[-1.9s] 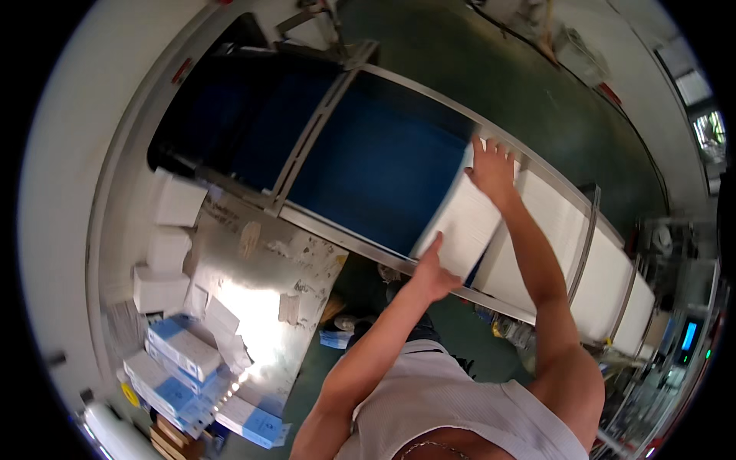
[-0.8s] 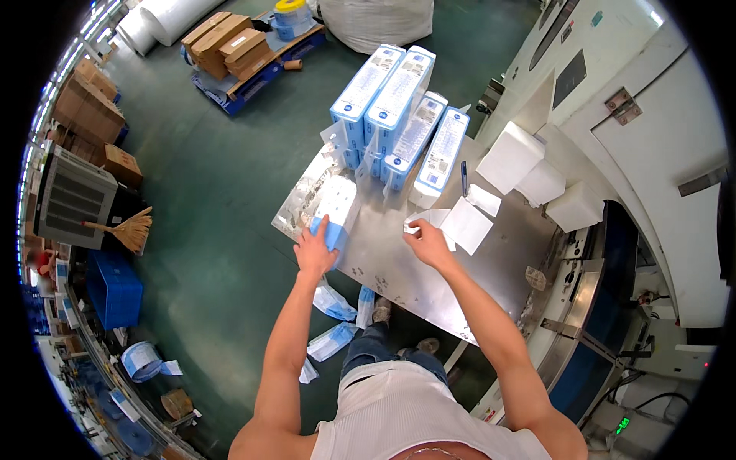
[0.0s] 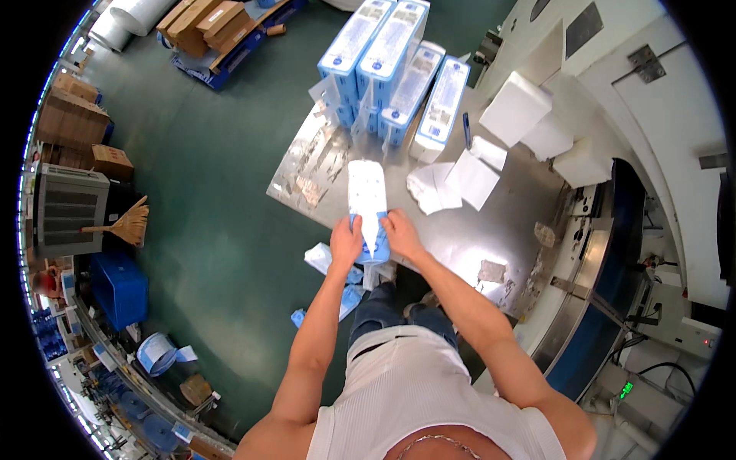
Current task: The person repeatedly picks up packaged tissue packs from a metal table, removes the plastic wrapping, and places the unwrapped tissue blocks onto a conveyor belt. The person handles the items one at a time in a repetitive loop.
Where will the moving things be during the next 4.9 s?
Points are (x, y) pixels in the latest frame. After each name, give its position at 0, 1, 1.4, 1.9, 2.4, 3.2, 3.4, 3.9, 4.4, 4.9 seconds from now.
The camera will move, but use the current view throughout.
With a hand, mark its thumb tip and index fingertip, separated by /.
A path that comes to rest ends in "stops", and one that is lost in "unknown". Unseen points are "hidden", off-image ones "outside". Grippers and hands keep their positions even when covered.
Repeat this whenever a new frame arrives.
long white tissue block: (368, 209) (453, 298) (439, 282) (458, 262) (471, 247) (479, 257) (469, 268) (443, 284) (363, 358) (381, 359)
blue and white plastic wrapper: (368, 221) (448, 306) (434, 301) (456, 271) (468, 268) (495, 249) (478, 254) (445, 267) (340, 340) (353, 342)
left hand: (359, 219)/(354, 228) (412, 255)/(425, 249) (399, 247)/(399, 243) (409, 276)/(409, 279) (413, 263)/(422, 262) (434, 209)/(422, 202) (403, 262)/(390, 249) (386, 295)/(371, 277) (345, 370)/(323, 368) (358, 364)/(340, 359)
right hand: (383, 222)/(387, 223) (446, 269)/(437, 252) (442, 262)/(445, 253) (441, 283)/(439, 288) (454, 266)/(448, 262) (457, 277)/(439, 282) (456, 284)/(465, 286) (438, 291)/(454, 272) (372, 339)/(370, 294) (395, 340)/(387, 298)

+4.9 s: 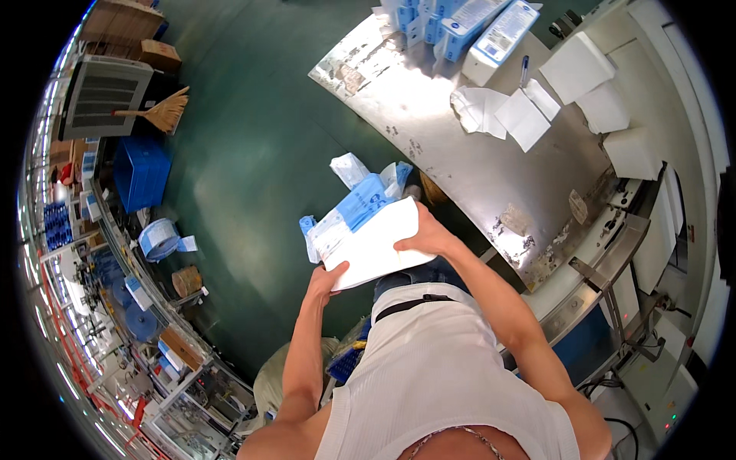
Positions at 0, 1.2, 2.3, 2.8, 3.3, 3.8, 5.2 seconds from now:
long white tissue block: (373, 245) (478, 207) (495, 185) (480, 182) (489, 183) (492, 193) (498, 136)
blue and white plastic wrapper: (348, 215) (408, 168) hidden hidden hidden hidden hidden
left hand: (349, 268)/(333, 261) (463, 198)/(448, 163) (457, 178)/(457, 149) (455, 178)/(459, 163) (463, 180)/(464, 159) (474, 172)/(469, 151) (479, 106)/(466, 85)
right hand: (396, 247)/(403, 202) (504, 220)/(522, 214) (506, 222)/(535, 218) (481, 217)/(507, 212) (487, 220)/(507, 214) (508, 219)/(519, 220) (509, 168)/(523, 176)

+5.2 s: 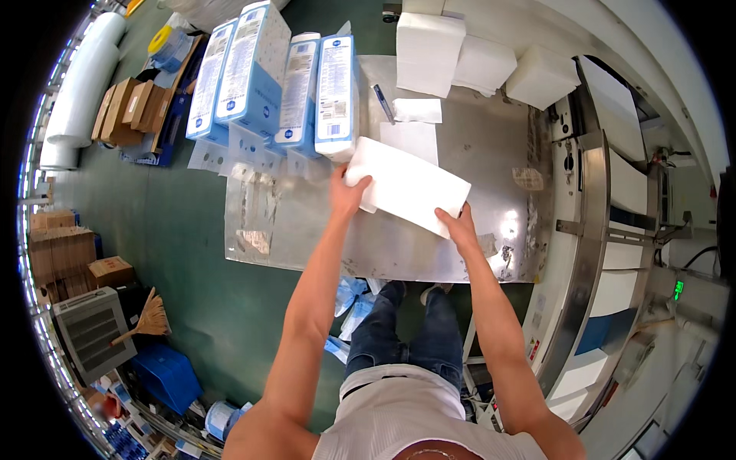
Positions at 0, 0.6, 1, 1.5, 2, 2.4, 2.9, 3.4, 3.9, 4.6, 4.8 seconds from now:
left hand: (369, 178)/(345, 165) (454, 229)/(469, 219) (459, 236)/(452, 227) (456, 239)/(450, 229) (454, 239)/(449, 229) stops
right hand: (436, 210)/(457, 198) (454, 238)/(452, 205) (493, 194)/(490, 177) (570, 87)/(589, 64) (562, 90)/(571, 59) (549, 84)/(547, 58) (552, 81)/(547, 57) (552, 81)/(547, 57) (556, 77)/(550, 54) (547, 75)/(545, 53) (549, 74)/(544, 53)

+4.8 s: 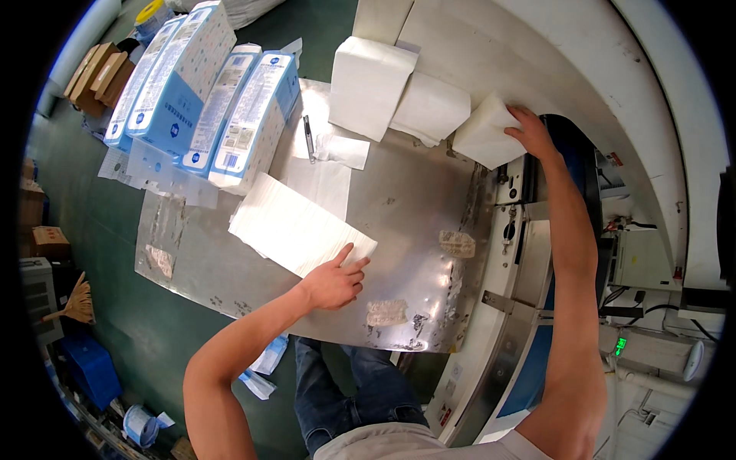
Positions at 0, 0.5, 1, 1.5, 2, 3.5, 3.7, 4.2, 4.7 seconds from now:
long white tissue block: (301, 228) (301, 228) (301, 228) (301, 228) (301, 228) (326, 307) stops
small stack of white tissues: (495, 128) (498, 127) (562, 152) (421, 296) (404, 292) (409, 326) (409, 328) (392, 330) (391, 330)
left hand: (352, 297)/(349, 288) (352, 296)/(350, 287) (349, 299)/(349, 286) (343, 297)/(346, 282) (346, 295)/(349, 283) (281, 314)/(272, 290) (277, 317)/(275, 300) (286, 306)/(277, 287) (291, 301)/(282, 278)
right hand: (507, 130)/(507, 106) (512, 126)/(512, 99) (552, 174)/(577, 157) (435, 298)/(420, 280) (406, 294)/(417, 282) (381, 340)/(411, 315) (377, 341)/(402, 315) (377, 330)/(401, 305) (373, 325)/(394, 301)

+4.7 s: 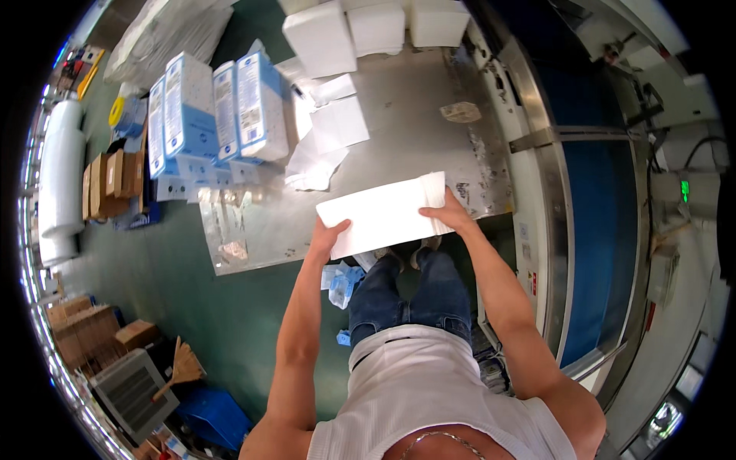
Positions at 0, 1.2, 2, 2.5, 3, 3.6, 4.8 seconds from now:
long white tissue block: (376, 215) (605, 274) hidden hidden hidden hidden hidden
small stack of white tissues: (435, 202) (634, 259) hidden hidden hidden hidden hidden
loose white tissue sheets: (329, 133) (329, 133) (329, 133) (327, 139) (314, 229) (285, 220) hidden
left hand: (345, 221)/(332, 211) (583, 283)/(574, 296) (275, 179)/(264, 175) (347, 179)/(312, 159) (320, 217)/(313, 208) (288, 213)/(272, 204) (288, 298)/(285, 295)
right hand: (420, 209)/(431, 185) (599, 238)/(606, 231) (409, 228)/(406, 216) (350, 116)/(339, 92) (329, 186)/(329, 192) (286, 206)/(277, 225) unknown

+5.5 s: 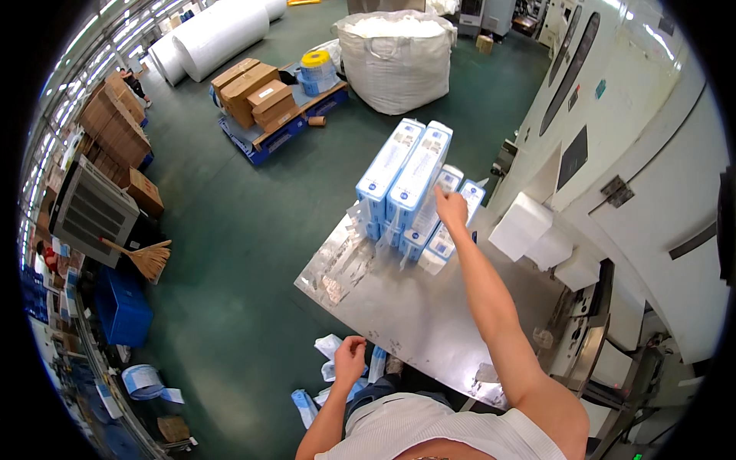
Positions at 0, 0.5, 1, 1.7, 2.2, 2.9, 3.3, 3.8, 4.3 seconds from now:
blue and white tissue pack: (420, 170) (418, 169) (427, 290) (439, 340) (457, 344) (457, 341) (468, 318) (467, 320) (483, 321)
left hand: (363, 342)/(364, 340) (382, 290)/(382, 283) (390, 296)/(380, 287) (424, 316)/(414, 322) (454, 310)/(466, 295) (419, 365)/(412, 366) (425, 347)/(431, 347) (440, 346)/(437, 342) (472, 283)/(458, 280)
right hand: (437, 190)/(442, 202) (414, 194)/(421, 207) (430, 328)/(429, 331) (452, 339)/(447, 340) (476, 321)/(484, 305) (450, 374)/(448, 375) (476, 351)/(468, 350) (481, 345)/(478, 356) (492, 353)/(480, 355)

